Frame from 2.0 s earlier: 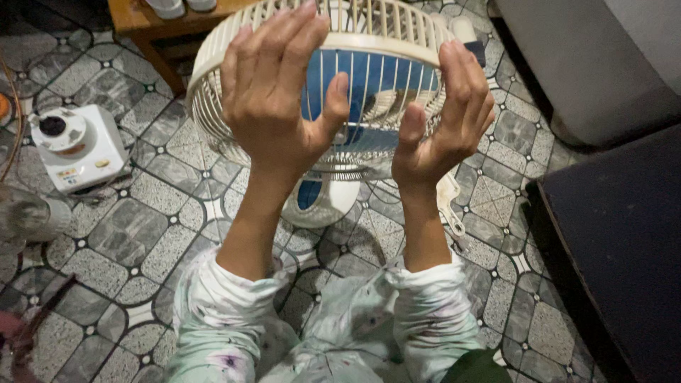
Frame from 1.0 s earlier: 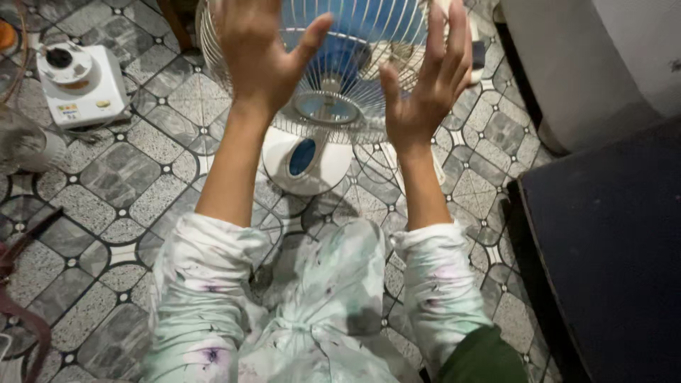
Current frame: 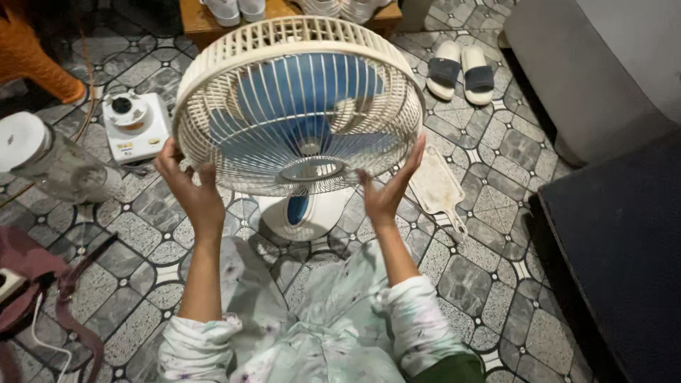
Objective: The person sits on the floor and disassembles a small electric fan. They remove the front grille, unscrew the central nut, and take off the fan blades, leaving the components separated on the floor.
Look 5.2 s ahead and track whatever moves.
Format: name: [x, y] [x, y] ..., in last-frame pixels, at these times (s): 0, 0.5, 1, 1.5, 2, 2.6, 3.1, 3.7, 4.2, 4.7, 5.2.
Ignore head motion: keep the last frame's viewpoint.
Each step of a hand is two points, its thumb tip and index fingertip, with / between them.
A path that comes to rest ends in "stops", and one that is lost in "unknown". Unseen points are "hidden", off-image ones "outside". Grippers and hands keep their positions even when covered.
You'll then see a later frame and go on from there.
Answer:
white electric fan with blue blades: [301, 122] [311, 133] [297, 122] [283, 95] [253, 85] [238, 96] [234, 99] [229, 100] [223, 101] stops
round wire front grille: [306, 136] [314, 147] [314, 134] [302, 105] [268, 93] [249, 108] [248, 111] [243, 110] [243, 116] stops
left hand: [213, 161]/[175, 135] [243, 71]/[235, 43] [247, 74]/[236, 46] [233, 53]/[212, 26] [195, 46]/[167, 16] [155, 56]/[138, 9] [182, 50]/outside [167, 34]/[176, 0] [166, 55]/[174, 13] [150, 55]/[162, 20] [155, 54]/[167, 16]
right hand: [354, 166]/[420, 140] [331, 146]/[351, 135] [339, 117]/[365, 104] [333, 93]/[349, 77] [300, 81]/[311, 54] [276, 102]/[276, 80] [267, 106]/[279, 85] [262, 99]/[234, 101] [261, 107]/[240, 117] [251, 122]/[243, 119] [272, 115]/[250, 124]

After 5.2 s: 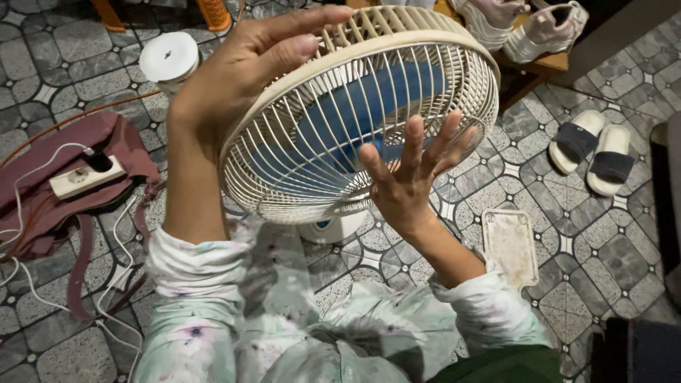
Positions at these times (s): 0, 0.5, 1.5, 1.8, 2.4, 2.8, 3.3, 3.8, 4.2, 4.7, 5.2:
white electric fan with blue blades: [351, 119] [363, 121] [373, 123] [390, 118] [396, 115] [402, 110] [388, 117] [383, 121] [391, 124] [387, 121] [381, 123]
round wire front grille: [364, 140] [371, 146] [396, 144] [426, 136] [424, 130] [414, 128] [396, 142] [389, 145] [394, 149] [393, 146] [389, 151]
left hand: [316, 48]/[345, 16] [341, 60]/[364, 20] [367, 56]/[365, 51] [419, 77]/[416, 22] [404, 74]/[402, 26] [401, 46]/[404, 10] [417, 63]/[418, 18] [414, 49]/[410, 39] [411, 44]/[409, 42] [414, 37]/[412, 42] [415, 52]/[414, 56]
right hand: [384, 144]/[365, 149] [359, 204]/[386, 182] [431, 171]/[396, 160] [467, 132]/[428, 135] [460, 132]/[420, 134] [403, 161]/[397, 141] [412, 171]/[398, 154] [404, 175]/[391, 165] [387, 194]/[380, 189] [394, 106]/[414, 79] [389, 89]/[407, 86]

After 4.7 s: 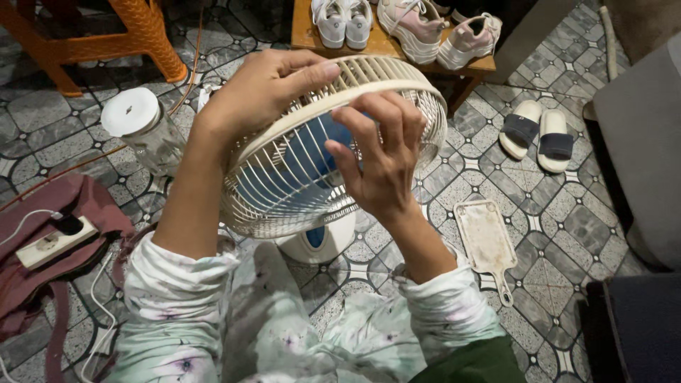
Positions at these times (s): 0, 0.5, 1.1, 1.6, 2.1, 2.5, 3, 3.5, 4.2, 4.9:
white electric fan with blue blades: [325, 149] [319, 152] [322, 160] [324, 163] [316, 153] [316, 161] [305, 151] [303, 145] [309, 163] [315, 164]
round wire front grille: [335, 170] [332, 175] [333, 185] [334, 185] [327, 177] [327, 184] [317, 165] [317, 156] [324, 184] [329, 185]
left hand: [331, 73]/[334, 75] [334, 85]/[339, 87] [338, 95]/[341, 89] [335, 98]/[339, 90] [295, 105]/[297, 72] [276, 99]/[287, 110] [267, 77]/[276, 103] [268, 74]/[276, 88] [278, 145]/[270, 91] [279, 147]/[274, 93]
right hand: [325, 136]/[337, 110] [317, 122]/[333, 116] [326, 121]/[342, 119] [321, 121]/[338, 116] [314, 131]/[318, 119] [265, 146]/[300, 118] [263, 100]/[291, 95] [274, 108]/[297, 101] [294, 142]/[306, 129] [296, 139]/[311, 132]

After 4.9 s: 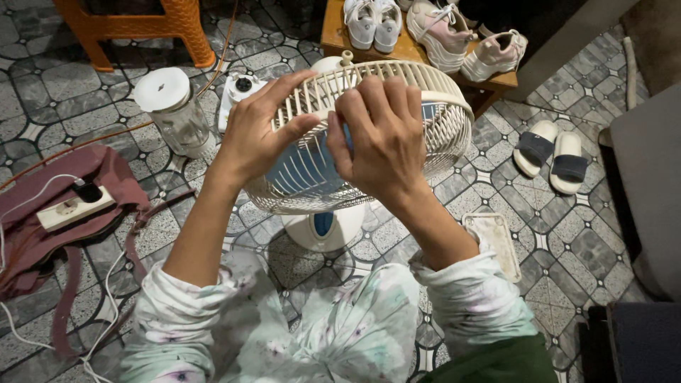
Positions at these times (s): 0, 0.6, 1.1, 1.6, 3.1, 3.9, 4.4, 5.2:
white electric fan with blue blades: [346, 144] [354, 137] [355, 135] [349, 140] [360, 143] [352, 142] [350, 143] [367, 146]
round wire front grille: [356, 165] [360, 158] [364, 158] [359, 162] [372, 164] stops
left hand: [315, 123]/[312, 72] [310, 115]/[310, 69] [318, 117]/[311, 74] [317, 127]/[314, 75] [278, 165]/[277, 155] [263, 190]/[261, 132] [256, 189]/[261, 131] [310, 146]/[300, 79]
right hand: [331, 117]/[347, 112] [384, 127]/[398, 99] [329, 157]/[343, 112] [309, 146]/[330, 120] [344, 108]/[362, 113] [265, 195]/[287, 173] [270, 191]/[287, 179] [342, 136]/[345, 119]

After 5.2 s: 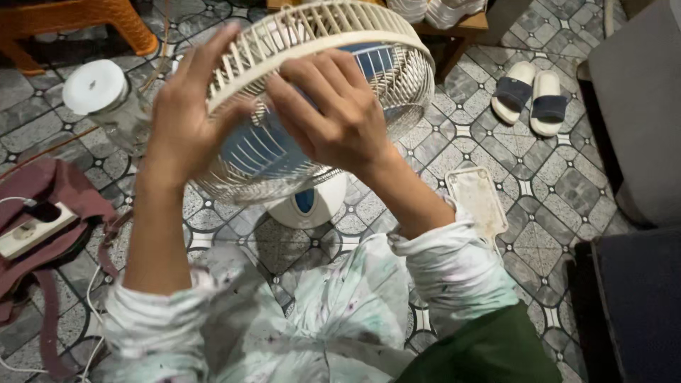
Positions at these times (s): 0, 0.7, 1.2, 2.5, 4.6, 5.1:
white electric fan with blue blades: [314, 106] [325, 92] [306, 116] [301, 112] [284, 122] [289, 129]
round wire front grille: [319, 130] [343, 119] [330, 131] [290, 142] [392, 234] [438, 186]
left hand: [246, 114]/[225, 39] [258, 66]/[249, 10] [226, 94]/[222, 43] [297, 69]/[286, 9] [245, 77]/[219, 53] [249, 85]/[238, 75]
right hand: [278, 98]/[275, 77] [302, 79]/[327, 78] [275, 118]/[302, 97] [304, 83]/[318, 81] [473, 232]/[461, 244] [419, 184]/[433, 182]

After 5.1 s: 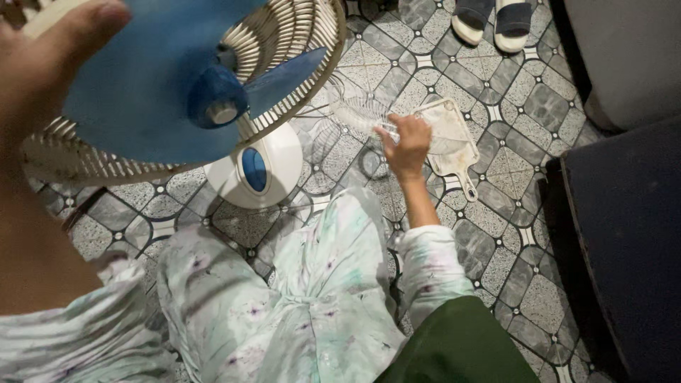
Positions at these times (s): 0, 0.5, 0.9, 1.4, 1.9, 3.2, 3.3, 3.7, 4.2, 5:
white electric fan with blue blades: [197, 85] [209, 86] [206, 90] [180, 93] [185, 72] [190, 74] [196, 69] [206, 72] stops
round wire front grille: [396, 128] [385, 117] [381, 118] [354, 122] stops
small central fan nut: [221, 112] [221, 112] [221, 112] [221, 112] [192, 91] [247, 118] [248, 114] [251, 114] [250, 116] [243, 121]
left hand: [113, 28]/[102, 17] [129, 44]/[137, 38] [96, 92]/[58, 23] [36, 83]/[14, 57] outside [151, 91]/[55, 10] [148, 88]/[61, 8] [142, 81]/[68, 12] [141, 83]/[65, 20] [134, 86]/[56, 25]
right hand: [377, 129]/[391, 124] [364, 169]/[368, 167] [360, 170]/[364, 162] [284, 150]/[282, 138] [202, 105]/[210, 77] [253, 129]/[265, 108] [254, 128]/[267, 109] [251, 127]/[270, 108] [246, 127]/[265, 112] [250, 136]/[259, 115]

